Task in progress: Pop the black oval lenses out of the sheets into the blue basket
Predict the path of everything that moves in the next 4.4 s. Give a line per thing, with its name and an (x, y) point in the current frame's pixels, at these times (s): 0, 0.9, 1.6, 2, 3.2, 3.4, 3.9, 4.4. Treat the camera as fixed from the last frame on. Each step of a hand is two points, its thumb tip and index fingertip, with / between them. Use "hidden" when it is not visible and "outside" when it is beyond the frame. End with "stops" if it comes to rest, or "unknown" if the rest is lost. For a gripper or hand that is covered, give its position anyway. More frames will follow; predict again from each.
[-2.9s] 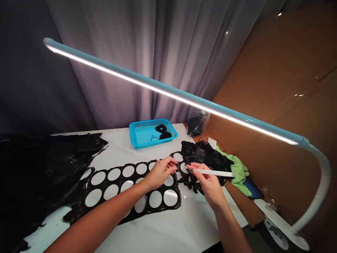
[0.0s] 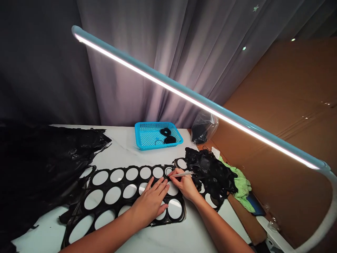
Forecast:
slim silver craft tool: (181, 174) (182, 177) (192, 156) (171, 174) (189, 156) (194, 157) (175, 188) (170, 193)
thin black oval ring: (168, 171) (168, 171) (181, 152) hidden hidden (178, 156) hidden hidden
thin black oval ring: (158, 172) (158, 172) (158, 172) (156, 173) (181, 151) (184, 153) hidden hidden
left hand: (167, 202)/(172, 186) (166, 203)/(172, 188) (163, 202)/(168, 185) (155, 200)/(157, 183) (155, 199)/(157, 181) (154, 192)/(153, 176) (150, 220)/(157, 200) (151, 219)/(157, 199)
right hand: (171, 176)/(170, 180) (172, 177)/(173, 181) (182, 154)/(181, 158) (159, 179)/(161, 182) (181, 154)/(179, 155) (183, 156)/(183, 160) (161, 191)/(166, 197) (159, 195)/(161, 201)

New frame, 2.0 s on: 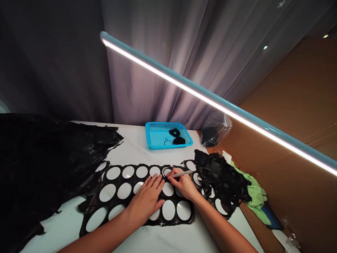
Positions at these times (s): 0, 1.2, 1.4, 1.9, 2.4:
slim silver craft tool: (181, 174) (200, 157) (205, 158) (185, 188) (179, 193)
thin black oval ring: (166, 172) (192, 152) (194, 154) hidden hidden
left hand: (164, 198)/(166, 182) (164, 198)/(166, 180) (163, 190)/(163, 175) (160, 217)/(167, 198) (160, 217)/(167, 198)
right hand: (169, 178)/(171, 181) (192, 154)/(189, 155) (194, 157)/(194, 161) (171, 190)/(176, 196) (168, 194)/(171, 200)

